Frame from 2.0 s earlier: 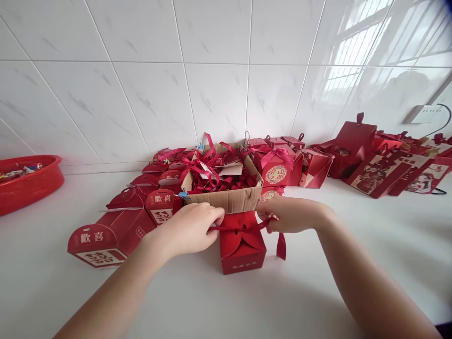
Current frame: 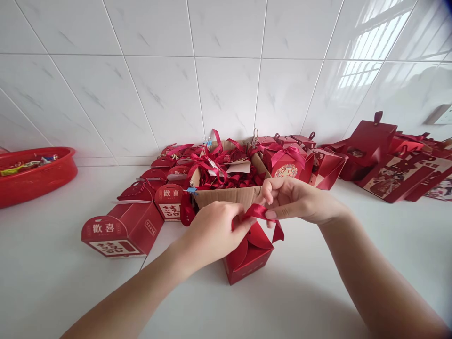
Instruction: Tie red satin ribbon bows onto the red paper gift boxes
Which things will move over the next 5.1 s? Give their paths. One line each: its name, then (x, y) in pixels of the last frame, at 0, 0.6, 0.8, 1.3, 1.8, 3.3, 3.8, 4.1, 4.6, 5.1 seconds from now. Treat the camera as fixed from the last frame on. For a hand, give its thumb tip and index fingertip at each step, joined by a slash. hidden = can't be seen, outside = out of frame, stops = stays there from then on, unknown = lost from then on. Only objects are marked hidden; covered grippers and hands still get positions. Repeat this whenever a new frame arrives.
small red square gift box: (248, 254) (246, 258) (243, 259) (239, 258) (240, 258) (242, 254) (241, 259) (237, 258) stops
red satin ribbon: (257, 213) (250, 221) (248, 223) (248, 225) (242, 227) (244, 224) (243, 231) (255, 237) (252, 226) (246, 226)
left hand: (255, 220)/(247, 231) (242, 217)/(241, 225) (240, 221)/(241, 226) (254, 215)/(250, 220) (235, 234)/(220, 233) (233, 225)/(218, 219) (247, 226)/(244, 224) (250, 224)/(264, 218) (255, 237)/(275, 212) (245, 227)/(240, 227)
right hand: (269, 217)/(273, 205) (247, 234)/(250, 237) (246, 230)/(246, 235) (249, 230)/(243, 231) (249, 231)/(246, 236) (252, 227)/(249, 235) (246, 228)/(242, 236) (247, 234)/(251, 245) (243, 232)/(249, 249) (245, 231)/(251, 248)

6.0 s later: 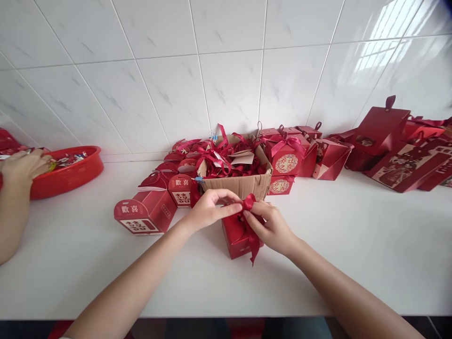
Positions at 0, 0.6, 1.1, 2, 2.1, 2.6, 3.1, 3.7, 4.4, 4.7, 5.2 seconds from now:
small red square gift box: (240, 234) (242, 236) (241, 237) (241, 235) (242, 235) (242, 237) (244, 237) (248, 240) (248, 239) (244, 240) (241, 237)
red satin ribbon: (248, 207) (244, 207) (243, 208) (229, 218) (226, 215) (235, 215) (235, 214) (243, 211) (242, 212) (239, 211) (244, 210)
left hand: (243, 207)/(242, 204) (237, 207)/(236, 208) (234, 205)/(230, 204) (203, 213)/(194, 229) (198, 214)/(191, 222) (228, 212)/(217, 215) (226, 214)/(224, 217) (233, 218)/(244, 228) (238, 213)/(243, 199) (243, 209)/(243, 178) (256, 192)/(259, 166)
right hand: (247, 213)/(252, 226) (246, 212)/(258, 208) (246, 214)/(255, 209) (246, 212)/(254, 214) (246, 213)/(253, 215) (246, 213)/(252, 215) (247, 212)/(250, 214) (248, 213)/(246, 208) (247, 214)/(250, 215) (243, 222)/(245, 218) (244, 219)/(254, 219)

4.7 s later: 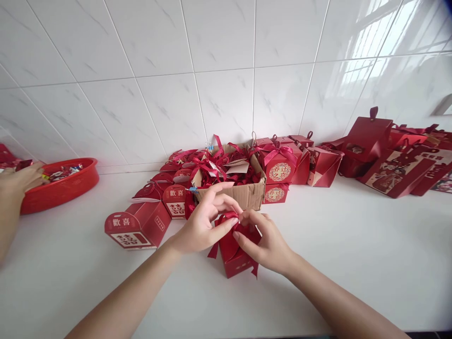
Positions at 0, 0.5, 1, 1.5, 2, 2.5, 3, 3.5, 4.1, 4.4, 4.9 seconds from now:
small red square gift box: (238, 252) (235, 249) (234, 252) (234, 251) (233, 252) (235, 253) (234, 255) (232, 254) (233, 251) (231, 253) (227, 251)
red satin ribbon: (232, 221) (238, 220) (240, 220) (240, 223) (240, 222) (240, 217) (237, 219) (234, 225) (235, 224) (232, 222) (236, 232)
left hand: (236, 220)/(236, 188) (249, 202)/(251, 176) (248, 226)/(267, 195) (247, 203)/(248, 201) (235, 223)/(242, 220) (236, 222)/(233, 222) (237, 229)/(234, 223) (235, 227)/(232, 226) (231, 224)/(230, 226) (230, 220)/(228, 214) (230, 230)/(233, 229)
right hand: (237, 233)/(238, 229) (238, 230)/(249, 230) (232, 234)/(239, 233) (236, 229)/(240, 237) (235, 231)/(235, 233) (239, 224)/(243, 225) (239, 222)/(244, 223) (238, 230)/(232, 226) (237, 226)/(237, 237) (233, 227)/(233, 235) (237, 223)/(237, 244)

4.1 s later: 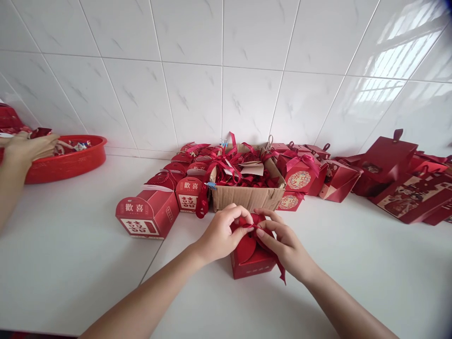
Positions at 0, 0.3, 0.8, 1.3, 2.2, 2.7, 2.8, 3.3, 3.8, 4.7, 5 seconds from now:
red satin ribbon: (254, 226) (252, 223) (257, 234) (254, 240) (248, 239) (246, 236) (245, 237) (244, 237) (245, 240) (247, 242) (246, 243)
left hand: (251, 225)/(249, 227) (250, 220)/(249, 215) (250, 231)/(252, 230) (248, 233)/(252, 237) (246, 228)/(252, 226) (244, 217)/(250, 224) (244, 215)/(248, 224) (248, 222)/(244, 228) (247, 227)/(242, 227) (249, 228)/(243, 229) (254, 236)/(244, 234)
right hand: (258, 228)/(255, 239) (254, 228)/(252, 237) (260, 226)/(257, 248) (272, 238)/(264, 225) (268, 235)/(245, 239) (277, 242)/(241, 249) (275, 240)/(243, 251) (276, 238)/(241, 251) (273, 238)/(242, 252) (272, 239)/(243, 253) (269, 239)/(243, 255)

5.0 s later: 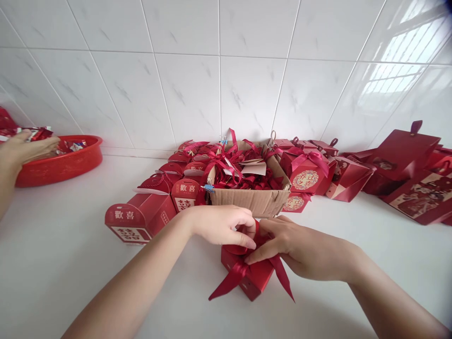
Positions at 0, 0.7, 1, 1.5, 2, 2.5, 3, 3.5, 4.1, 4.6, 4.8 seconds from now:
red satin ribbon: (248, 256) (250, 255) (250, 255) (250, 252) (249, 253) (255, 247) stops
left hand: (257, 248)/(246, 245) (249, 248)/(255, 248) (250, 240)/(256, 243) (251, 245)/(259, 231) (241, 241)/(262, 226) (255, 236)/(260, 226) (265, 235)/(262, 232) (267, 247)/(255, 241) (268, 227)/(258, 232) (268, 244)/(256, 241) (268, 250)/(257, 242)
right hand: (274, 250)/(245, 271) (278, 251)/(245, 266) (273, 252)/(245, 269) (275, 252)/(244, 267) (277, 250)/(244, 270) (276, 242)/(260, 248) (276, 234)/(275, 234) (280, 234)/(277, 231) (272, 236)/(279, 235) (271, 236)/(291, 238) (271, 237)/(290, 238)

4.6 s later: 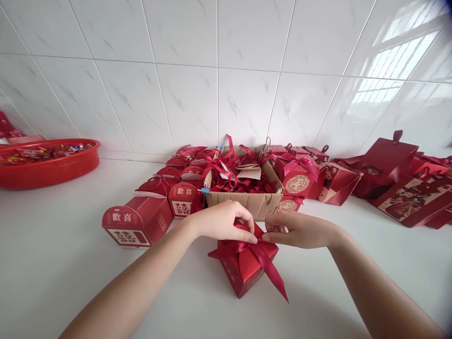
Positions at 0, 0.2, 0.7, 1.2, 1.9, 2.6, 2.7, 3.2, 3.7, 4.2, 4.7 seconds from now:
red satin ribbon: (249, 245) (249, 246) (246, 242) (242, 244) (245, 248) (242, 251) (241, 254) (243, 248) (244, 249) (245, 241) (245, 242)
left hand: (260, 245)/(250, 242) (260, 250)/(251, 243) (260, 209)/(254, 220) (258, 208)/(249, 217) (254, 222)/(248, 222) (252, 231)/(246, 218) (251, 235)/(245, 220) (253, 238)/(248, 233) (252, 249)/(247, 245) (257, 241)/(247, 240) (252, 245)/(243, 243)
right hand: (264, 238)/(283, 239) (264, 238)/(282, 240) (249, 233)/(250, 238) (244, 239)/(246, 244) (260, 247)/(255, 232) (249, 249)/(256, 252) (248, 252)/(256, 253) (267, 258)/(259, 241) (259, 236)/(259, 236) (261, 231)/(262, 227) (265, 233)/(267, 225)

